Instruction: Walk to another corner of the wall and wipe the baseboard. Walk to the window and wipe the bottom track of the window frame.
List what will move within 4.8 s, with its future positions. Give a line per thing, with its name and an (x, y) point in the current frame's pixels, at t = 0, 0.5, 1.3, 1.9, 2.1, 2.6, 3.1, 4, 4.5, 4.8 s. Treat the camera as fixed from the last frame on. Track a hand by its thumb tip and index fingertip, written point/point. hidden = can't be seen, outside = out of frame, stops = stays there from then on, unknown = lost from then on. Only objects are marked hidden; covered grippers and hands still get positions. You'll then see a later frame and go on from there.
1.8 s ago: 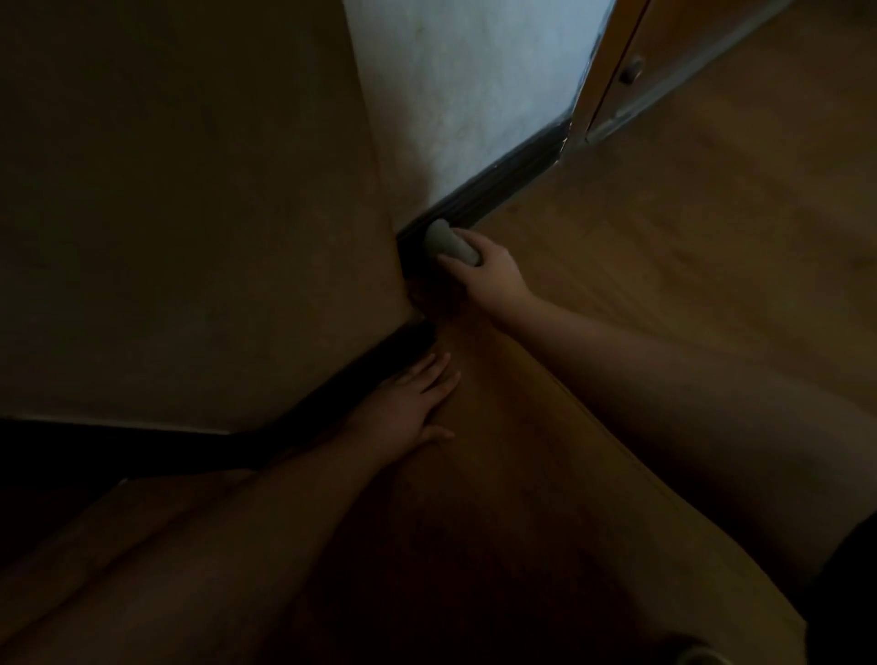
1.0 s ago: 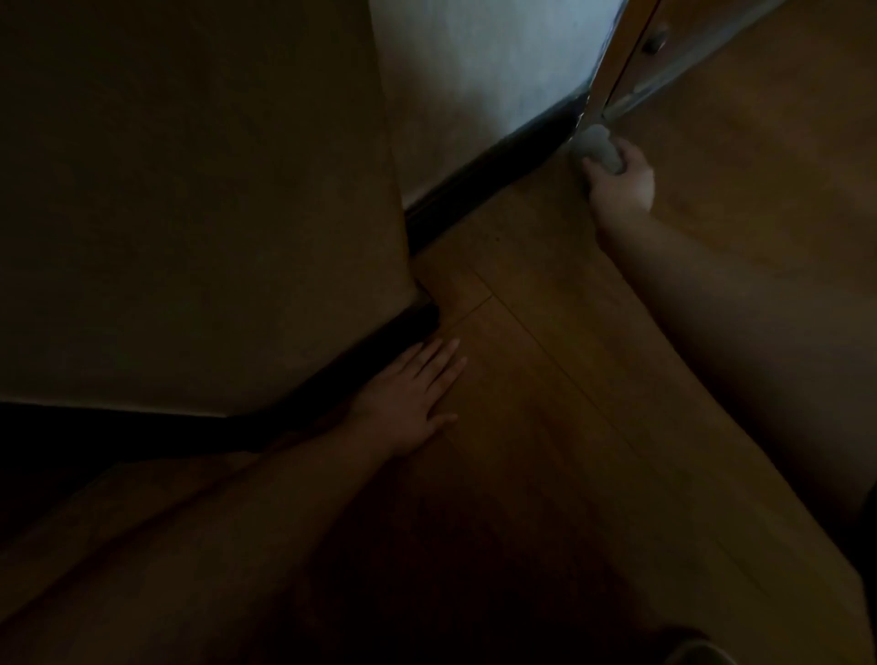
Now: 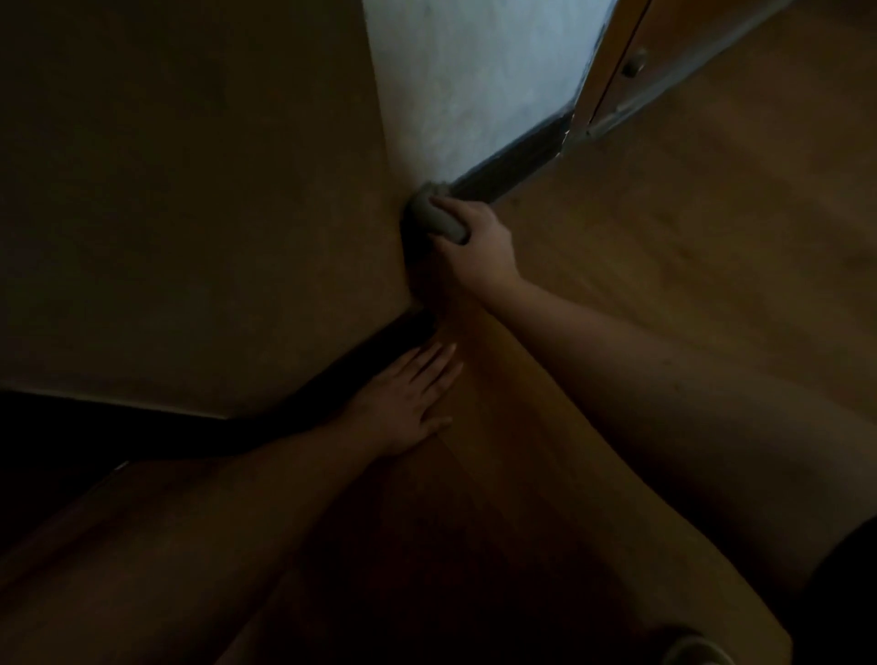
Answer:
gray folded cleaning cloth: (436, 214) (456, 250) (566, 155) (441, 253) (427, 272) (476, 265) (588, 276) hidden hidden hidden
left hand: (455, 411)/(460, 352) (456, 412)/(462, 355) (454, 414)/(460, 355) (453, 412)/(461, 356) (453, 410)/(461, 353) (455, 413)/(461, 353) (433, 420)/(433, 364) unknown
right hand: (436, 236)/(436, 199) (467, 251)/(453, 229) (552, 168)/(569, 147) (439, 273)/(438, 242) (431, 286)/(416, 255) (485, 265)/(476, 263) (589, 265)/(575, 265) unknown

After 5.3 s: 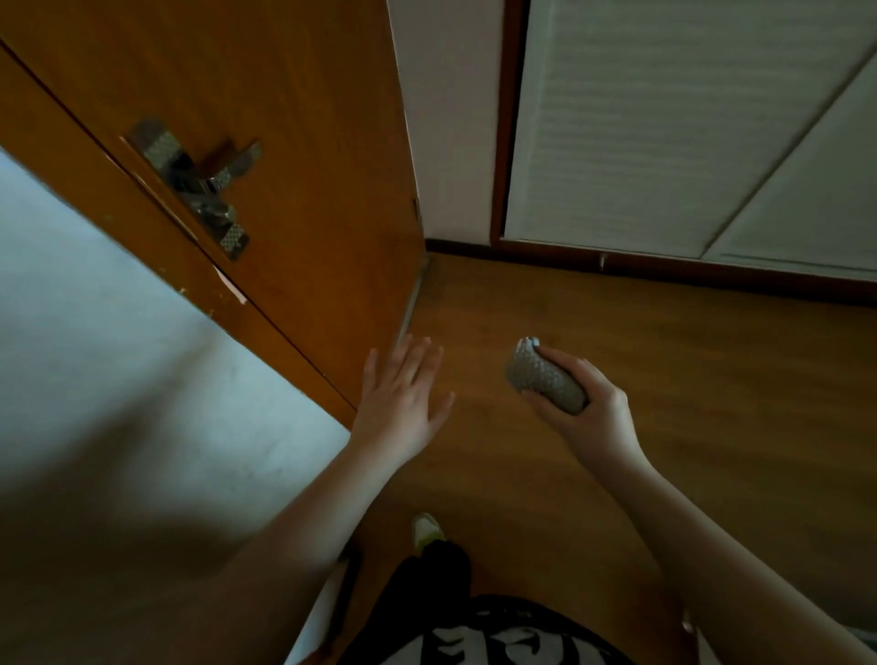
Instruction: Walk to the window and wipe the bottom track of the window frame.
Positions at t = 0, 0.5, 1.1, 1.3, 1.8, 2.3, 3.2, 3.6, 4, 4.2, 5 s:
gray folded cleaning cloth: (544, 376) (521, 266) (535, 166) (526, 152) (489, 144) (491, 160) (462, 261) (452, 260) (436, 256) (431, 252) (444, 255)
left hand: (454, 389)/(437, 349) (419, 282)/(412, 253) (448, 212)/(438, 191) (438, 211)/(430, 182) (429, 200)/(428, 174) (430, 209)/(427, 190) (437, 295)/(433, 274) (443, 306)/(435, 284) (438, 312)/(435, 284) (437, 311)/(436, 282) (444, 312)/(444, 286)
right hand: (527, 397)/(540, 349) (504, 284)/(521, 243) (524, 179)/(535, 152) (514, 164)/(524, 140) (480, 155)/(490, 132) (483, 168)/(490, 151) (458, 267)/(462, 253) (448, 265)/(454, 257) (435, 260)/(439, 252) (428, 254)/(434, 250) (442, 257)/(449, 254)

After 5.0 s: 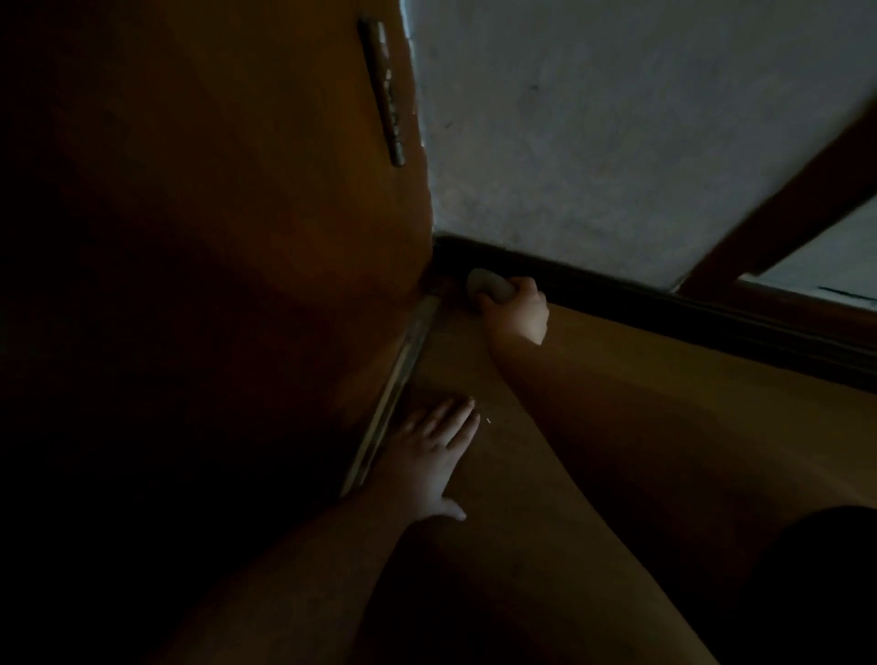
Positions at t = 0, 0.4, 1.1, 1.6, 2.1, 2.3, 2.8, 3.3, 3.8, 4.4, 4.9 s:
gray folded cleaning cloth: (489, 287) (622, 325) (827, 385) (574, 321) (442, 260) (452, 246) (605, 310) (819, 367) (723, 355) (461, 273) (453, 236)
left hand: (469, 505)/(479, 404) (525, 511)/(538, 404) (547, 516)/(566, 409) (506, 489)/(505, 389) (460, 472)/(438, 376) (472, 466)/(444, 380) (554, 492)/(559, 402) (589, 512)/(599, 416) (593, 504)/(586, 421) (502, 451)/(485, 378) (511, 455)/(488, 386)
right hand: (483, 293)/(509, 281) (614, 333)/(640, 321) (818, 392)/(859, 389) (562, 332)/(585, 311) (436, 272)/(457, 249) (442, 260)/(464, 248) (600, 321)/(623, 303) (804, 376)/(839, 366) (709, 366)/(746, 346) (455, 287)/(477, 264) (448, 250)/(467, 232)

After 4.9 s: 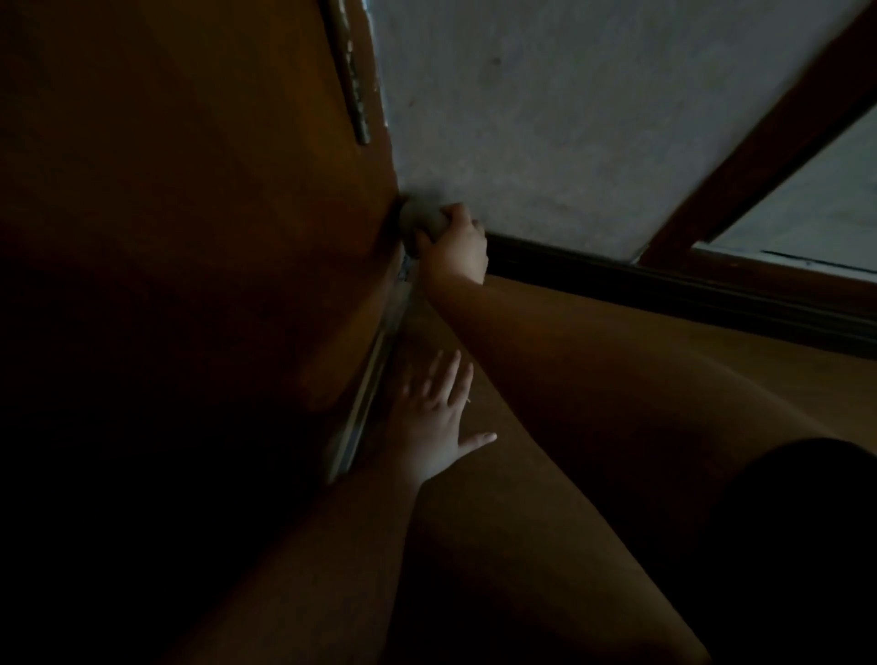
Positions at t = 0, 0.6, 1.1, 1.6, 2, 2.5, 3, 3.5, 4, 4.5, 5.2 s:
gray folded cleaning cloth: (422, 219) (665, 279) (809, 326) (659, 319) (767, 345) (856, 375) (684, 319) (779, 326) outside (862, 377) outside
left hand: (493, 431)/(466, 368) (601, 499)/(588, 403) (630, 496)/(625, 404) (626, 492)/(623, 403) (623, 491)/(626, 402) (623, 490)/(629, 404) (622, 490)/(629, 403) (618, 491)/(627, 404) (611, 491)/(623, 409) (676, 509)/(671, 424) (697, 519)/(691, 425)
right hand: (418, 233)/(436, 214) (660, 294)/(683, 273) (804, 342)/(837, 324) (658, 333)/(679, 309) (764, 358)/(788, 335) (846, 386)/outside (676, 333)/(703, 310) (775, 338)/(798, 318) outside (864, 389)/outside outside

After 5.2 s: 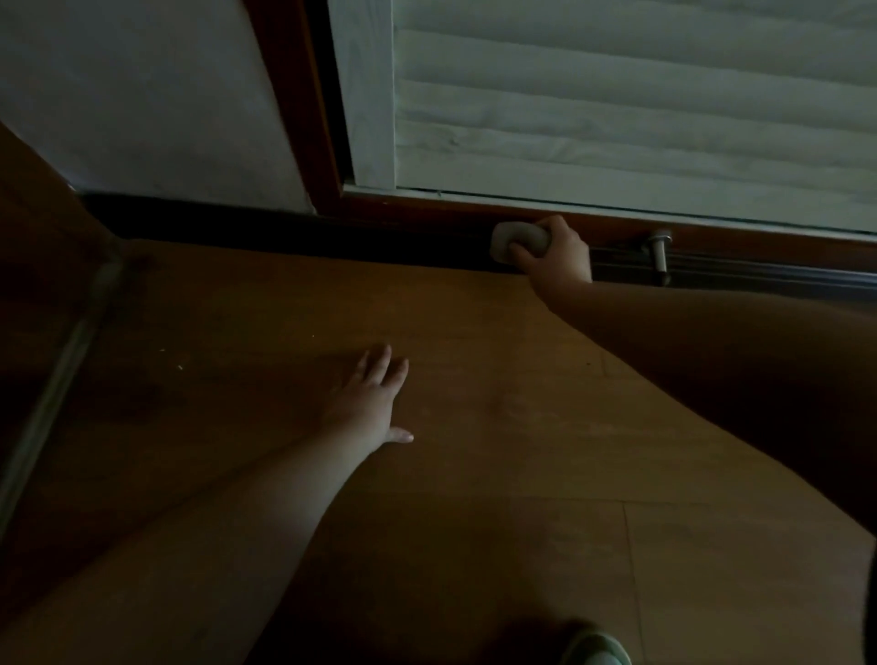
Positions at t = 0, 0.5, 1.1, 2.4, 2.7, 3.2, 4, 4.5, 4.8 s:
gray folded cleaning cloth: (518, 240) (553, 264) (467, 250) (562, 281) (655, 293) (566, 294) (686, 277) (591, 279) (554, 259)
left hand: (411, 435)/(404, 354) (411, 433)/(404, 353) (395, 443)/(408, 360) (470, 442)/(485, 355) stops
right hand: (515, 247)/(534, 231) (546, 274)/(572, 254) (464, 261)/(486, 237) (558, 290)/(579, 276) (644, 302)/(669, 299) (552, 306)/(575, 290) (674, 283)/(688, 284) (582, 288)/(601, 286) (548, 267)/(564, 265)

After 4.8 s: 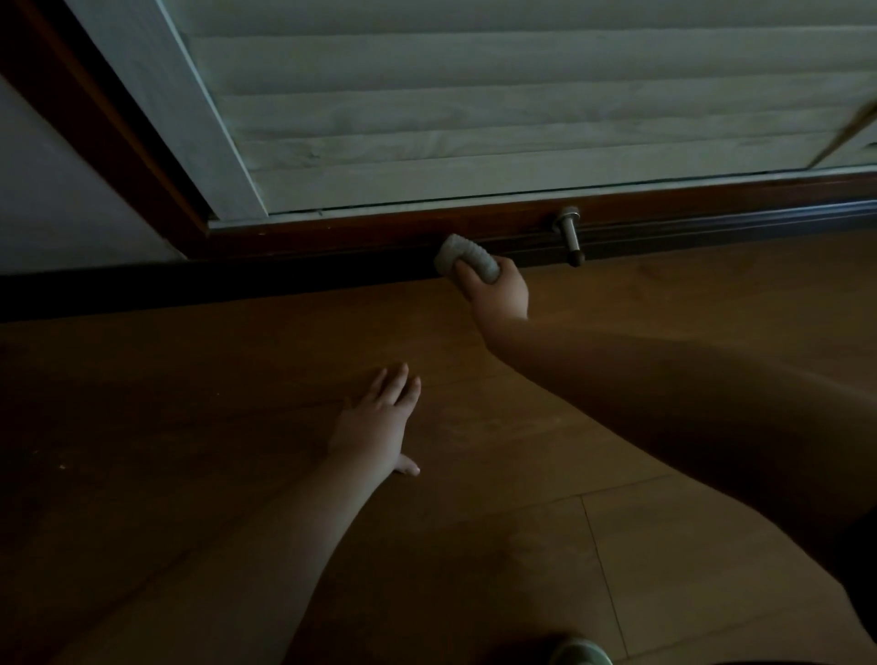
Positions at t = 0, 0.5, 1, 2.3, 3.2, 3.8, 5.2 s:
gray folded cleaning cloth: (466, 256) (556, 282) (590, 322) (590, 325) (637, 263) (704, 261) (621, 237)
left hand: (416, 467)/(417, 372) (417, 468)/(416, 371) (446, 440)/(442, 362) (543, 375)/(533, 297) stops
right hand: (460, 266)/(479, 260) (551, 288)/(565, 289) (581, 336)/(608, 307) (584, 338)/(609, 313) (635, 277)/(647, 249) (697, 269)/(716, 256) (615, 249)/(630, 225)

